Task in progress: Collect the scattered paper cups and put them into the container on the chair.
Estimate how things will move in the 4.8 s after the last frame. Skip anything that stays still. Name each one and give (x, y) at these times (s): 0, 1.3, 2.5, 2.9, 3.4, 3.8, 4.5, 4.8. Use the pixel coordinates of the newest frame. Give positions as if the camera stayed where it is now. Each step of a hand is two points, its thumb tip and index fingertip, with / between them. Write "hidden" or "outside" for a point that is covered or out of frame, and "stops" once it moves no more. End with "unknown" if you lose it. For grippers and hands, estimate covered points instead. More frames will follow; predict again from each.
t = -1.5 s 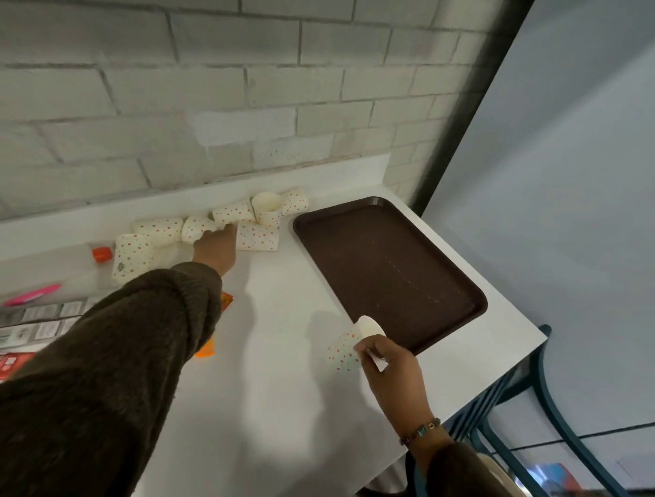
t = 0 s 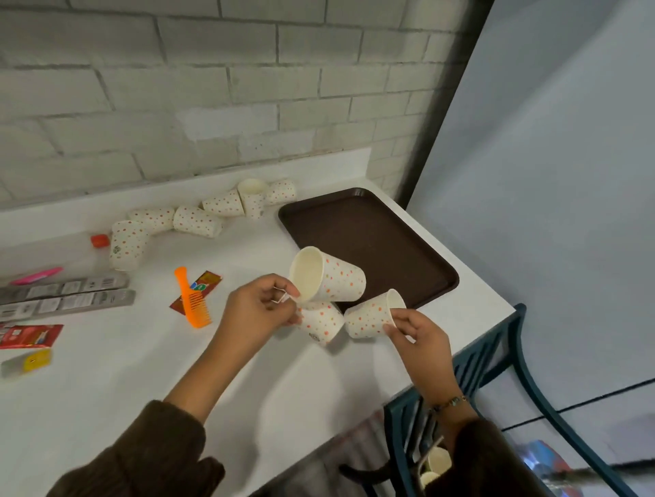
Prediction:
dotted paper cup: (374, 315) outside hidden hidden hidden hidden hidden hidden
dotted paper cup: (327, 277) outside outside hidden hidden hidden hidden hidden
dotted paper cup: (320, 321) (450, 481) outside outside outside outside hidden hidden
left hand: (290, 308)/(298, 296) outside/(434, 481) outside outside outside/(491, 494) outside/(466, 481) (175, 421)/(190, 398) (38, 396)/(50, 373)
right hand: (385, 324)/(387, 312) outside outside/(479, 475) outside/(488, 466) outside/(503, 460) (500, 455)/(486, 424) (264, 368)/(253, 353) (164, 319)/(156, 309)

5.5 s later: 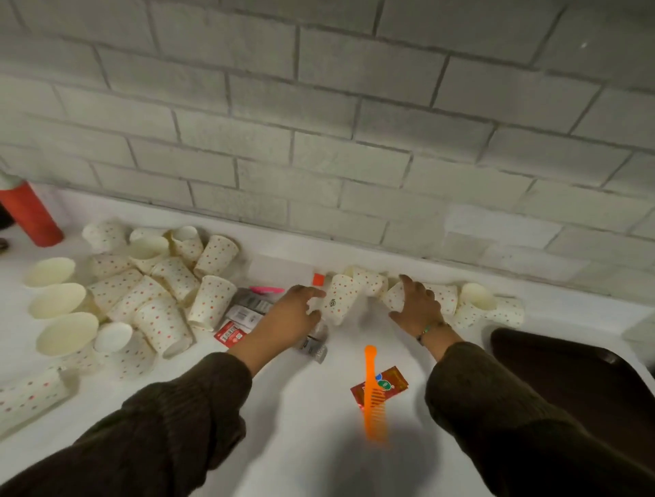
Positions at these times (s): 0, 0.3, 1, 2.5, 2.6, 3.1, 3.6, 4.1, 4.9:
dotted paper cup: (339, 298) (344, 288) (329, 299) (282, 340) (289, 342) (335, 380) (415, 466) outside outside
dotted paper cup: (368, 283) (368, 283) (345, 285) (282, 356) (288, 360) (331, 396) (409, 482) outside outside
dotted paper cup: (395, 297) (388, 294) (357, 300) (282, 367) (282, 376) (320, 411) (390, 483) outside outside
dotted paper cup: (211, 302) (211, 302) (211, 302) (211, 302) (211, 302) (227, 288) (277, 379) outside outside
left hand: (317, 310)/(324, 292) (349, 301)/(336, 270) (324, 328)/(314, 278) (296, 367)/(265, 311) (274, 370)/(259, 305) (231, 308)/(221, 275) (302, 400)/(269, 351) outside outside
right hand: (389, 311)/(402, 276) (380, 306)/(394, 271) (358, 313)/(353, 275) (256, 387)/(288, 318) (263, 379)/(296, 316) (312, 404)/(341, 357) (383, 488)/(430, 427) outside outside

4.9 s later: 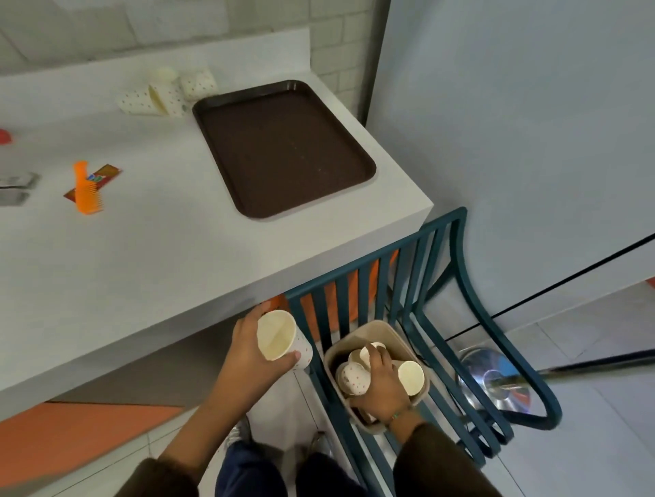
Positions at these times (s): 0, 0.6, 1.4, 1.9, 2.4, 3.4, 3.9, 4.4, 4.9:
dotted paper cup: (354, 378) (356, 383) (358, 391) hidden hidden hidden hidden hidden hidden
dotted paper cup: (283, 339) (358, 356) (378, 366) hidden hidden hidden hidden hidden hidden
left hand: (298, 355)/(271, 303) (378, 385)/(351, 300) (299, 362)/(305, 336) (107, 334)/(109, 315) outside outside outside outside outside
right hand: (343, 403)/(364, 344) (344, 382)/(350, 317) (372, 370)/(390, 342) (156, 321)/(149, 302) outside outside outside outside outside

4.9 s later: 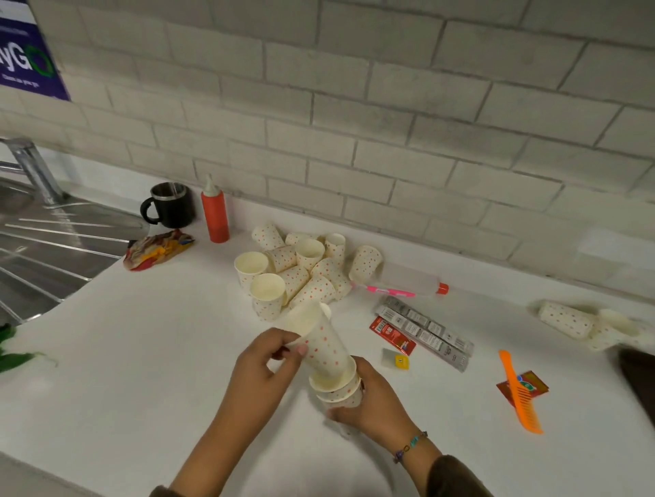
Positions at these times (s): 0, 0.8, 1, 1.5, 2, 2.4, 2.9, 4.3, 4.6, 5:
dotted paper cup: (335, 384) (359, 399) (382, 416) outside outside outside outside hidden hidden hidden
dotted paper cup: (342, 402) (353, 421) (376, 439) outside outside outside outside hidden hidden hidden
dotted paper cup: (317, 340) (361, 379) (384, 397) outside outside outside outside hidden hidden hidden
dotted paper cup: (324, 310) (318, 316) (319, 320) (442, 461) outside outside outside hidden hidden hidden
left hand: (302, 347)/(306, 348) (333, 337)/(319, 294) (327, 337)/(322, 304) (460, 482)/(438, 451) outside outside outside outside outside (297, 397)/(317, 386)
right hand: (323, 407)/(334, 360) (344, 415)/(368, 378) (366, 432)/(392, 393) outside/(573, 470) outside outside outside outside outside (375, 375)/(373, 357)

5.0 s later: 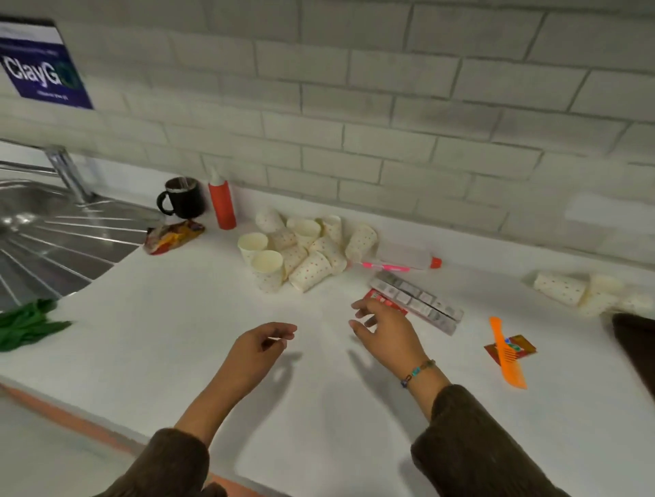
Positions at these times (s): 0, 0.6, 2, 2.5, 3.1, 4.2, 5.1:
dotted paper cup: (268, 271) (268, 271) (220, 260) (254, 283) (270, 265) (363, 307) (519, 424)
dotted paper cup: (253, 247) (253, 247) (209, 238) (246, 259) (282, 300) (359, 323) (513, 436)
dotted paper cup: (310, 272) (304, 273) (288, 236) (291, 267) (296, 318) (356, 342) (495, 444)
dotted paper cup: (306, 232) (306, 232) (282, 222) (285, 255) (290, 309) (358, 331) (508, 442)
dotted paper cup: (329, 254) (329, 254) (329, 254) (329, 254) hidden (318, 264) (483, 354)
left hand: (283, 341)/(298, 329) (236, 274)/(246, 264) (196, 263)/(207, 253) (234, 263)/(249, 281) (242, 265)/(260, 259) (318, 267)/(307, 250) (455, 354)/(460, 354)
right hand: (350, 322)/(349, 308) (301, 260)/(318, 248) (275, 238)/(282, 236) (266, 314)/(281, 257) (279, 323)/(287, 290) (346, 337)/(369, 304) (482, 435)/(549, 398)

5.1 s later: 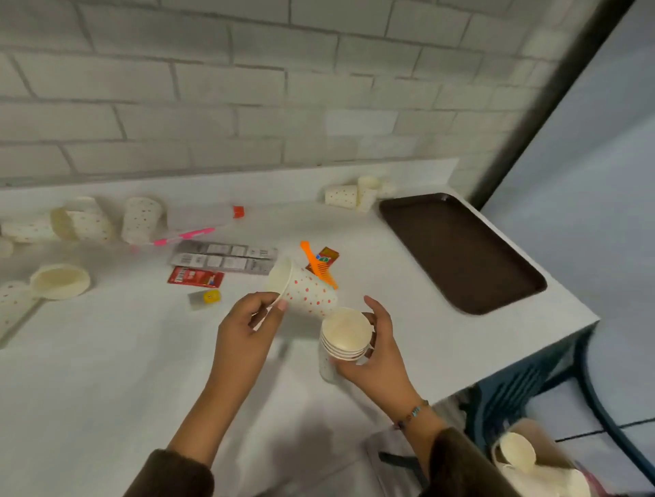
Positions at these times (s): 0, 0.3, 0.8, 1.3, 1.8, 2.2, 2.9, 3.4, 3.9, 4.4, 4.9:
dotted paper cup: (347, 332) (526, 398) (593, 458) (626, 483) hidden hidden hidden hidden hidden hidden hidden
dotted paper cup: (345, 344) (523, 408) (590, 465) (626, 483) hidden hidden hidden hidden hidden hidden hidden
dotted paper cup: (336, 359) (511, 415) (586, 472) (629, 485) hidden hidden hidden hidden hidden hidden hidden
dotted paper cup: (343, 351) (519, 413) (589, 467) (626, 483) hidden hidden hidden hidden hidden hidden hidden
dotted paper cup: (303, 289) (445, 344) (572, 432) (542, 448) (583, 455) (539, 462) hidden hidden hidden hidden hidden
dotted paper cup: (14, 309) (14, 309) (14, 309) (14, 309) (14, 309) (14, 309) (14, 309) (14, 309) (14, 309) (4, 307) (134, 252)
dotted paper cup: (60, 279) (60, 279) (60, 279) (60, 279) (60, 279) (60, 279) (60, 279) (60, 279) (110, 276) (125, 280) (178, 286)
left hand: (280, 302)/(285, 299) (423, 350)/(426, 347) (547, 438)/(562, 440) (532, 468)/(529, 457) (582, 477)/(584, 451) (534, 487)/(546, 469) (375, 413)/(388, 401) (25, 391)/(35, 372) outside outside (90, 215)/(102, 223)
right hand: (326, 356)/(361, 298) (492, 419)/(528, 365) (577, 473)/(589, 433) outside/(555, 426) (566, 472)/(573, 420) (541, 486)/(530, 433) (414, 395)/(406, 373) (148, 319)/(144, 300) (115, 267)/(57, 243) (80, 290)/(78, 253) (116, 281)/(132, 236)

